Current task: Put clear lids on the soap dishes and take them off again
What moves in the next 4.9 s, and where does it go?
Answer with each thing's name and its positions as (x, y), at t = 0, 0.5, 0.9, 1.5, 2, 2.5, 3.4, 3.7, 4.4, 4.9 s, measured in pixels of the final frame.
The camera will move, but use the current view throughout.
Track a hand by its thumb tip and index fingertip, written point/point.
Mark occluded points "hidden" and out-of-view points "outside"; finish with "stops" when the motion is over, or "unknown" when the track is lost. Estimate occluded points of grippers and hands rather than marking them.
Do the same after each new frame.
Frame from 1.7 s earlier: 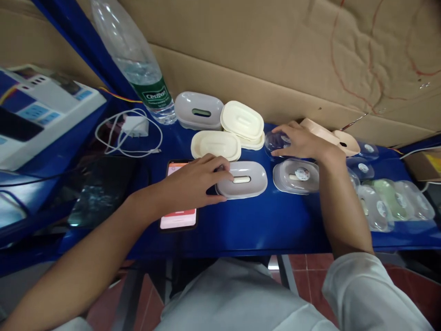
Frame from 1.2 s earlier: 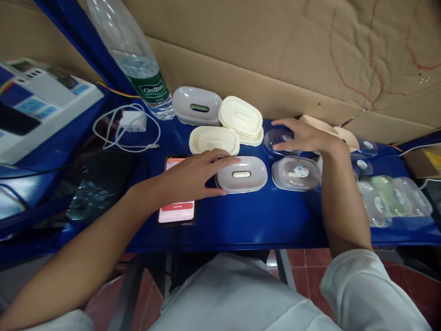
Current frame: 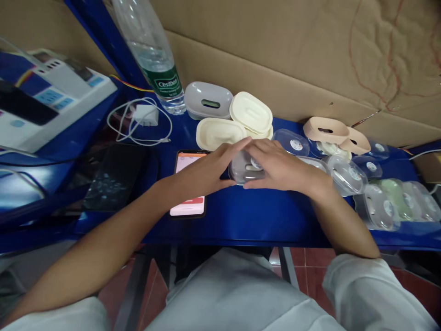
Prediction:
grey soap dish with cream base: (252, 167) (249, 166) (250, 173) (252, 173) (253, 173) (252, 176) (252, 177) (264, 168) hidden hidden
clear lid with sticker: (252, 164) (249, 164) (250, 170) (252, 171) (253, 170) (252, 174) (252, 174) (265, 165) hidden hidden
cream soap dish base: (220, 134) (220, 134) (220, 134) (220, 134) (220, 134) (220, 134) (220, 134) (220, 134) (228, 143) (227, 142)
left hand: (240, 182)/(250, 139) (234, 183)/(251, 144) (234, 186)/(254, 151) (235, 187)/(252, 151) (237, 188)/(249, 152) (236, 191)/(248, 153) (235, 190)/(246, 155) (236, 159)/(239, 146) (224, 162)/(228, 155) (222, 159)/(230, 158)
right hand: (244, 186)/(236, 150) (237, 188)/(234, 152) (236, 190)/(236, 162) (252, 166)/(243, 158) (244, 193)/(245, 161) (245, 196)/(244, 161) (244, 197)/(243, 162) (260, 189)/(267, 150) (398, 149)/(427, 155) (378, 136)/(394, 126)

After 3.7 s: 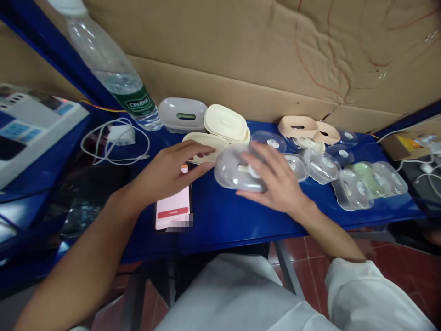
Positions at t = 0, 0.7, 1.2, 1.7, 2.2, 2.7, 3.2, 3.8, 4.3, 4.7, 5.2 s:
grey soap dish with cream base: (242, 170) hidden hidden (368, 146) stops
clear lid with sticker: (242, 166) hidden hidden (369, 143) stops
cream soap dish base: (206, 147) (209, 151) (208, 151) (219, 166) (223, 168) (226, 170) (226, 177) (227, 180) (228, 180) (226, 183) (223, 185)
grey slotted soap dish: (183, 115) (183, 115) (183, 115) (183, 115) (183, 115) (183, 115) (183, 115) (207, 152) (229, 178) (228, 181) (224, 184)
left hand: (213, 166)/(215, 152) (205, 170)/(209, 162) (203, 167)/(212, 165) (219, 183)/(225, 175) (214, 183)/(219, 170) (216, 184)/(219, 157) (178, 138)/(182, 121) (201, 163)/(203, 158) (231, 197)/(232, 192) (224, 205)/(229, 195) (214, 208)/(221, 199)
right hand: (241, 190)/(240, 153) (362, 134)/(387, 136) (338, 126)/(350, 115) (239, 143)/(236, 132) (252, 158)/(256, 131) (249, 150)/(247, 135) (238, 202)/(227, 191) (244, 192)/(234, 173) (244, 189)/(236, 168) (245, 193)/(232, 183) (257, 176)/(246, 166)

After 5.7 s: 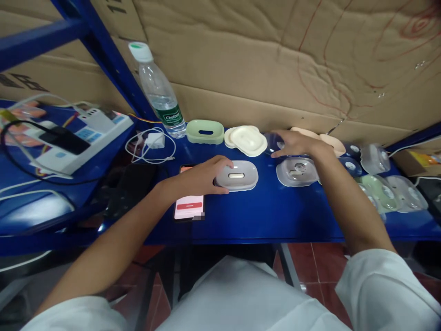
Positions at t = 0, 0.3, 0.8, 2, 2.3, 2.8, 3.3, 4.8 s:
grey slotted soap dish: (236, 176) (234, 175) (234, 179) (334, 167) (355, 164) stops
clear lid with sticker: (280, 143) (259, 164) (233, 176) (335, 164) (356, 161) stops
cream soap dish base: (249, 141) (249, 141) (249, 141) (249, 141) (249, 141) (249, 141) (241, 150) (227, 162)
green slotted soap dish: (205, 131) (205, 131) (205, 131) (205, 131) (205, 131) (205, 131) (205, 131) (226, 159)
left hand: (227, 190)/(231, 174) (227, 192)/(230, 151) (230, 200)/(235, 154) (222, 165)/(225, 157) (215, 161)/(216, 154) (205, 159)/(206, 149) (214, 153)/(215, 135) (222, 168)/(223, 166)
right hand: (271, 159)/(267, 136) (255, 178)/(251, 142) (232, 194)/(225, 170) unknown

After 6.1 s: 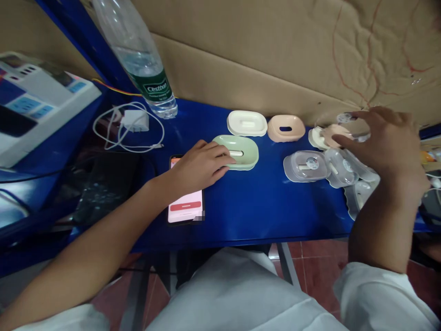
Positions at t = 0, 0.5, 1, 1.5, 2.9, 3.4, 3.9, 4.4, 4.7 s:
green slotted soap dish: (235, 153) (236, 155) (238, 156) (238, 158) (241, 159) (239, 161) (240, 156) (239, 154) (226, 141)
clear lid with sticker: (354, 127) (239, 149) (238, 152) (238, 154) (240, 154) (239, 157) (240, 152) (238, 150) (225, 137)
left hand: (226, 165)/(234, 164) (224, 162)/(228, 143) (229, 170)/(230, 144) (141, 171)/(112, 143) (138, 174)/(90, 145) (236, 174)/(241, 143) (238, 172)/(240, 143) (235, 168)/(236, 145) (224, 155)/(224, 133)
right hand: (331, 136)/(346, 115) (252, 168)/(246, 146) (246, 172)/(238, 149) (246, 174)/(238, 151) (250, 177)/(242, 154) (251, 177)/(243, 154) (249, 173)/(251, 144) (286, 133)/(280, 126) (282, 135)/(277, 130)

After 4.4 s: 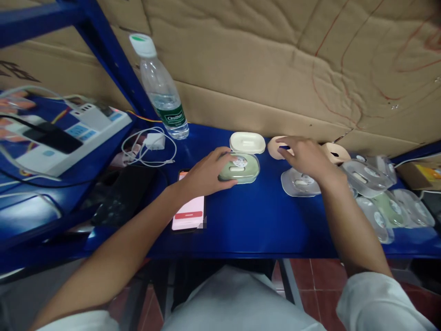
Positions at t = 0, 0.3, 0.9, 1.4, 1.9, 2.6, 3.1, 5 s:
clear lid with sticker: (367, 175) (367, 175) (367, 175) (367, 175) (367, 175) (367, 175) hidden (342, 150)
green slotted soap dish: (238, 168) (227, 157) (219, 150) stops
clear lid with sticker: (238, 165) (227, 153) (219, 146) (221, 143) stops
cream soap dish base: (247, 143) (247, 143) (258, 164) (250, 187) (244, 176) (242, 178) (243, 177) (244, 183)
peach slotted soap dish: (283, 147) (283, 147) (288, 149) (288, 149) (270, 157) (242, 174) (242, 174) (244, 180)
peach slotted soap dish: (336, 154) (336, 154) (336, 154) (336, 154) (336, 154) (336, 154) (332, 151) (262, 147)
left hand: (235, 181)/(236, 160) (225, 169)/(226, 150) (215, 159)/(215, 144) (240, 204)/(245, 190) (231, 188)/(246, 163) (232, 190)/(241, 170) (232, 189)/(238, 173) (231, 194)/(242, 167)
right hand: (281, 150)/(276, 144) (278, 151)/(274, 147) (265, 182)/(264, 180) (279, 168)/(275, 163) (262, 169)/(261, 156) (250, 189)/(235, 179) (325, 153)/(321, 148) (329, 150)/(336, 143)

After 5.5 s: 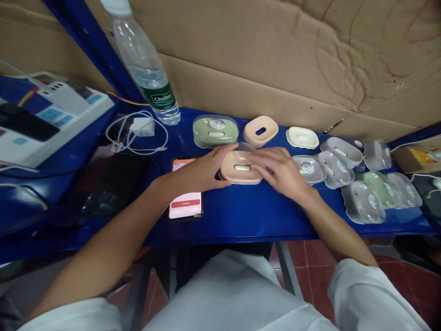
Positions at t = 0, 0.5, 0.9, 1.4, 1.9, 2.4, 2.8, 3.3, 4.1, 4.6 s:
clear lid with sticker: (247, 158) (240, 164) (241, 166) (240, 164) (240, 162) (236, 162) (236, 167) (232, 161) (232, 159) (240, 154)
left hand: (232, 183)/(239, 144) (234, 185)/(243, 151) (235, 184)/(240, 151) (233, 183)/(243, 150) (236, 181)/(240, 150) (235, 183)/(237, 151) (233, 185)/(238, 152) (229, 180)/(239, 149) stops
right hand: (255, 166)/(246, 158) (245, 183)/(232, 174) (244, 184)/(227, 173) (240, 182)/(236, 161) (241, 179)/(234, 160) (243, 180)/(234, 163) (245, 181)/(234, 164) (252, 178)/(232, 162) (242, 180)/(239, 153) (243, 179)/(242, 151)

